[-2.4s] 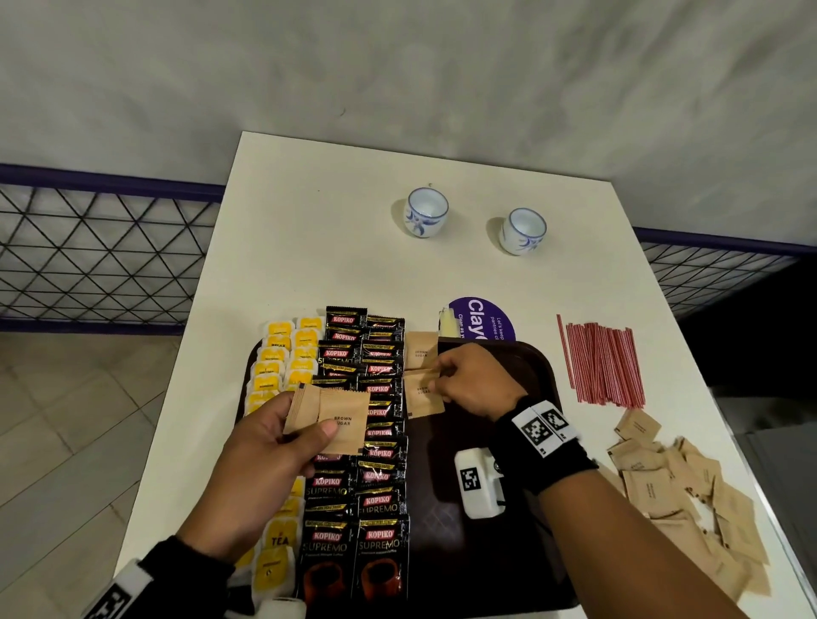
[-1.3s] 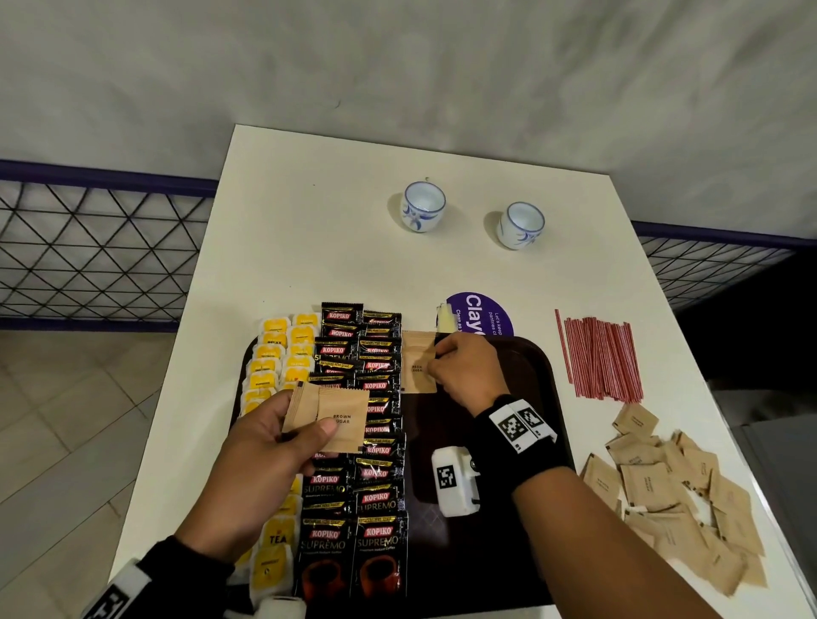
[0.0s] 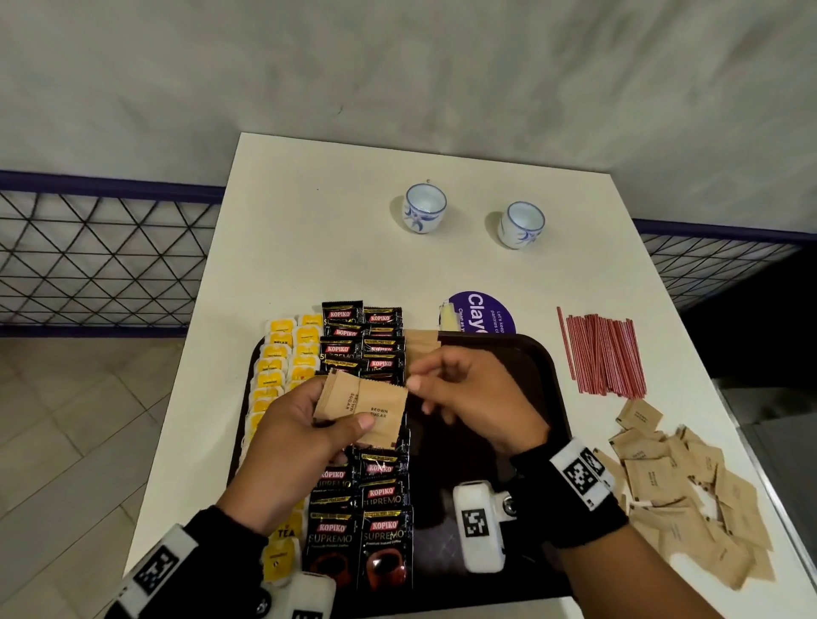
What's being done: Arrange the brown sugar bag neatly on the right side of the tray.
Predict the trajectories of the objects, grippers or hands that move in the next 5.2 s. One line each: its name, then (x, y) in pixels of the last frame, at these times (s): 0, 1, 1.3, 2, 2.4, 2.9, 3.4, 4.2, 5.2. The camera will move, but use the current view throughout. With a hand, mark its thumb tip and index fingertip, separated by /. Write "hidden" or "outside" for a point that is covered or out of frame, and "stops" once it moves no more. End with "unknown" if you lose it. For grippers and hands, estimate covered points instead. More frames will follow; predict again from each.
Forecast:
brown sugar packet: (379, 412) (423, 375) (422, 373) (423, 367) (423, 367) hidden hidden hidden hidden
brown sugar packet: (338, 398) (343, 412) (346, 412) (383, 411) (404, 419) (434, 384) (422, 392) stops
left hand: (364, 420)/(362, 390) (333, 422)/(350, 406) (337, 422)/(353, 404) (381, 429)/(377, 418) (387, 428)/(386, 427) (320, 428)/(329, 425) (315, 452)/(323, 448) (513, 492)/(529, 498) (511, 501)/(527, 499)
right hand: (409, 382)/(412, 376) (437, 370)/(441, 368) (436, 367)/(441, 367) (403, 423)/(410, 416) (420, 412)/(423, 404) (452, 382)/(454, 380) (478, 375)/(483, 376) (687, 464)/(713, 452) (686, 431)/(687, 431)

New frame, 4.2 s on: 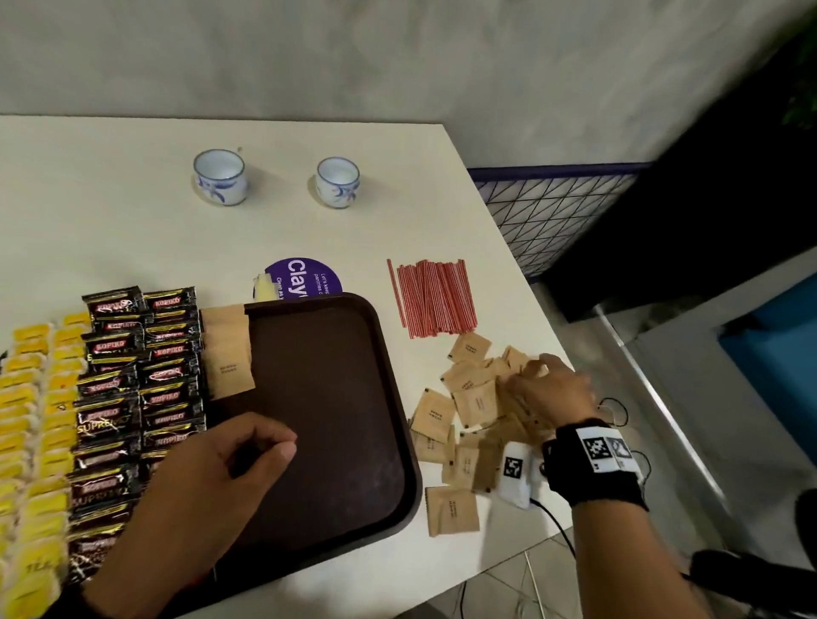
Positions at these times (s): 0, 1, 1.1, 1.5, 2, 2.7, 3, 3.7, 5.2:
bunch of brown sugar packets: (517, 378) (510, 373) (508, 373) (514, 369) (517, 361) (162, 444) (82, 453) (33, 424) outside
brown sugar packet: hidden hidden hidden hidden hidden hidden hidden (118, 399) (209, 382)
left hand: (290, 450)/(299, 452) (292, 459)/(301, 453) (291, 459)/(299, 453) (278, 461)/(286, 454) (269, 457)/(276, 449) (232, 426)/(248, 386) (163, 432)/(186, 406) (130, 424)/(132, 383) (72, 453)/(91, 410)
right hand: (510, 382)/(538, 367) (511, 352)/(516, 353) (510, 353)/(513, 355) (516, 365)/(522, 359) (520, 358)/(534, 349) (216, 457)/(214, 415) (159, 456)/(142, 386) (180, 402)/(185, 392) (256, 366)/(251, 370)

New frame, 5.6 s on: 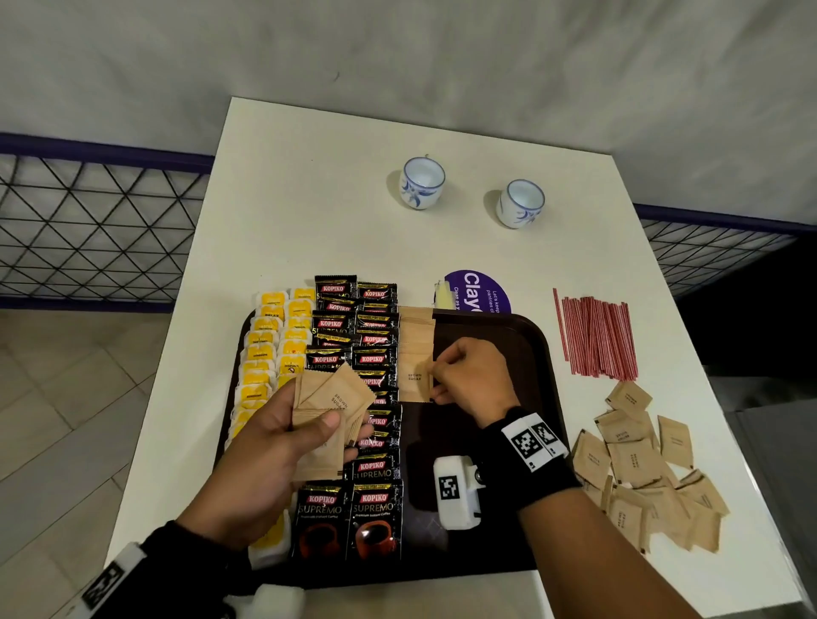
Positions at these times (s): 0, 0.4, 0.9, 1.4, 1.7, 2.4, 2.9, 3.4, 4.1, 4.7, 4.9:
bunch of brown sugar packets: (322, 421) (352, 412) (346, 418) (328, 423) (324, 425) (343, 425) (363, 429) (321, 437) (331, 441) (364, 451) (339, 453)
brown sugar packet: (345, 396) (375, 386) (410, 355) (433, 393) (419, 394) (413, 397) (413, 397) (413, 397) hidden hidden hidden
brown sugar packet: hidden hidden (350, 390) (330, 395) (328, 397) (348, 397) (375, 397) (438, 391) (416, 405) (420, 423) (420, 423)
brown sugar packet: hidden hidden hidden hidden hidden hidden hidden (322, 406) (333, 409) (390, 400) (439, 391)
brown sugar packet: hidden hidden hidden hidden hidden hidden hidden hidden hidden (347, 465) (325, 469)
left hand: (335, 419)/(345, 384) (365, 408)/(371, 371) (355, 413)/(367, 381) (336, 419)/(350, 386) (335, 422)/(348, 386) (353, 426)/(364, 389) (369, 427)/(384, 385) (326, 431)/(344, 395) (337, 434)/(353, 398) (370, 441)/(386, 411) (350, 443)/(367, 415)
right hand: (437, 365)/(437, 367) (383, 400)/(395, 388) (428, 357)/(434, 348) (452, 381)/(453, 379) (436, 384)/(436, 380) (411, 368)/(421, 367) (393, 392)/(399, 387) (463, 380)/(460, 382) (429, 387)/(436, 386) (412, 393)/(416, 389) (461, 379)/(459, 378)

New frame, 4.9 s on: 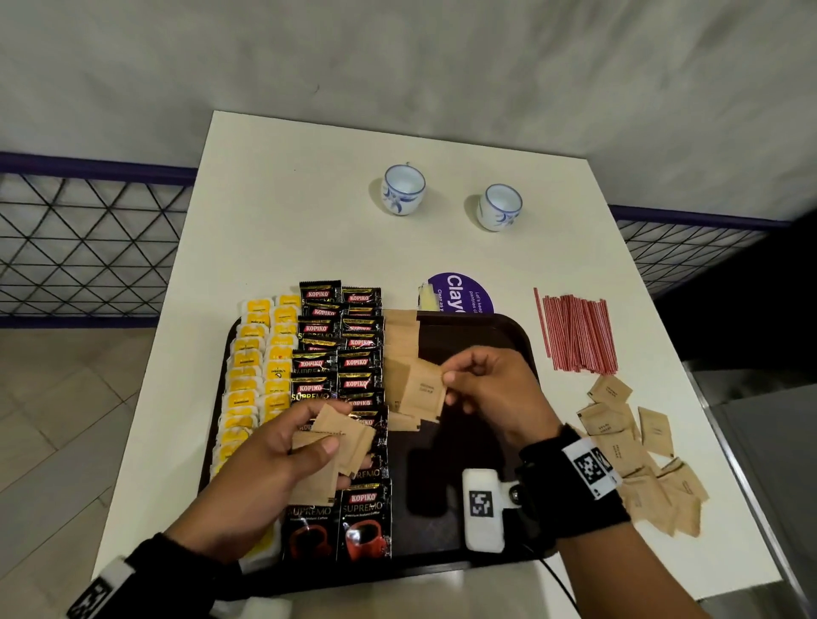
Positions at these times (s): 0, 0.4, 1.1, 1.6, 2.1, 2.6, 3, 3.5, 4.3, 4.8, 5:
brown sugar packet: (424, 389) (409, 420) (403, 419) hidden hidden hidden hidden hidden hidden hidden hidden
brown sugar packet: (342, 435) (337, 438) (343, 433) (379, 432) (412, 436) (405, 432) (403, 432) hidden hidden hidden hidden
brown sugar packet: (313, 470) (308, 472) (313, 473) (343, 454) (310, 442) (314, 443) (324, 439) (372, 439) (406, 449) stops
left hand: (337, 443)/(353, 414) (331, 445)/(347, 415) (336, 448)/(354, 407) (364, 440)/(369, 401) (313, 424)/(322, 412) (305, 441)/(328, 417) (324, 449)/(333, 424) (358, 448)/(361, 431) (324, 470)/(334, 466) (396, 477)/(410, 473) (483, 485)/(494, 478)
right hand: (445, 378)/(443, 376) (428, 405)/(426, 405) (415, 394)/(421, 392) (394, 411)/(392, 410) (429, 418)/(427, 420) (413, 415)/(417, 414) (419, 402)/(424, 401) (391, 423)/(390, 419) (419, 429)/(418, 428) (554, 405)/(560, 395) (631, 453)/(655, 431)

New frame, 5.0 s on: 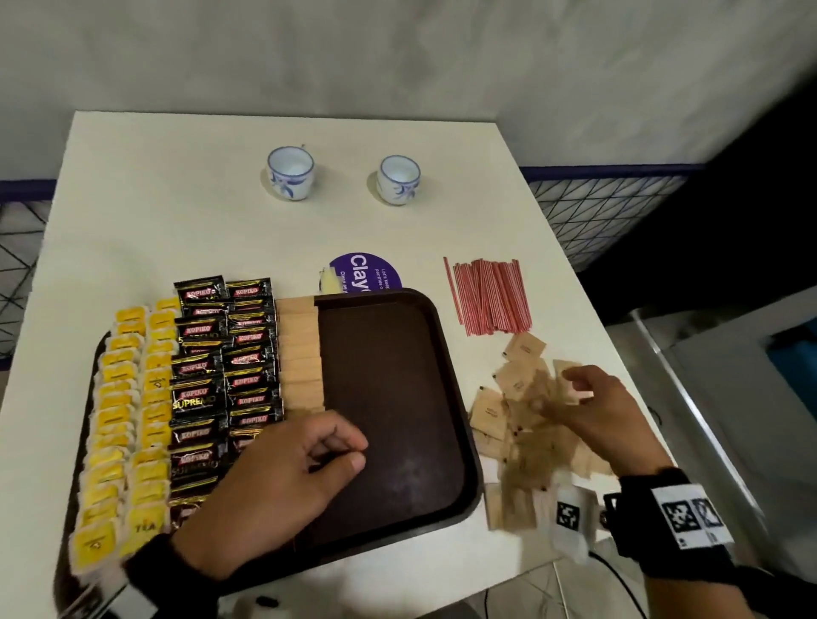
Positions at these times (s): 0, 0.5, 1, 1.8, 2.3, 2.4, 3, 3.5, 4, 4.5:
bunch of brown sugar packets: (562, 453) (571, 451) (583, 456) (570, 451) (603, 450) (609, 446) (593, 450) (289, 400) (179, 387) (161, 411)
left hand: (365, 463)/(372, 454) (497, 487)/(499, 466) (491, 489)/(490, 470) (452, 488)/(452, 469) (351, 479)/(357, 467) (327, 481)/(333, 469) (252, 483)/(254, 451) (280, 429)/(287, 374) (203, 383)/(235, 352) (224, 426)/(231, 387)
right hand: (537, 405)/(561, 380) (534, 462)/(581, 420) (566, 451)/(592, 442) (572, 446)/(576, 447) (610, 456)/(609, 451) (616, 455)/(617, 449) (590, 446)/(596, 459) (314, 397)/(322, 372) (211, 384)/(215, 367) (252, 394)/(244, 370)

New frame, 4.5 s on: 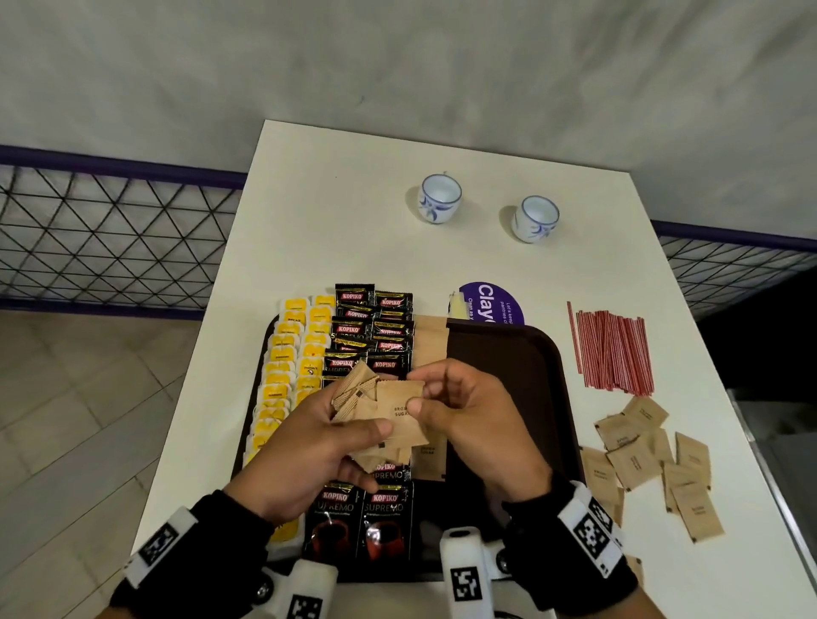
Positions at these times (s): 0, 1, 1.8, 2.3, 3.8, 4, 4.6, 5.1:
bunch of brown sugar packets: (364, 408) (316, 433) (321, 437) (346, 429) (323, 453) (325, 458) (339, 458) (363, 446)
brown sugar packet: (401, 412) (452, 469) (431, 463) (429, 487) hidden hidden hidden hidden
brown sugar packet: hidden (352, 471) (349, 471) (378, 470) (449, 496) (442, 493) (432, 510) (432, 510)
left hand: (393, 430)/(392, 394) (333, 458)/(344, 399) (348, 463)/(348, 410) (379, 448)/(377, 402) (353, 478)/(359, 418) (353, 473)/(360, 421) (368, 471)/(370, 423) (394, 441)/(392, 425)
right hand: (410, 405)/(407, 381) (471, 456)/(469, 461) (443, 448)/(450, 445) (393, 454)/(394, 426) (457, 482)/(461, 484) (453, 480)/(455, 481) (448, 466)/(453, 467) (380, 461)/(387, 440)

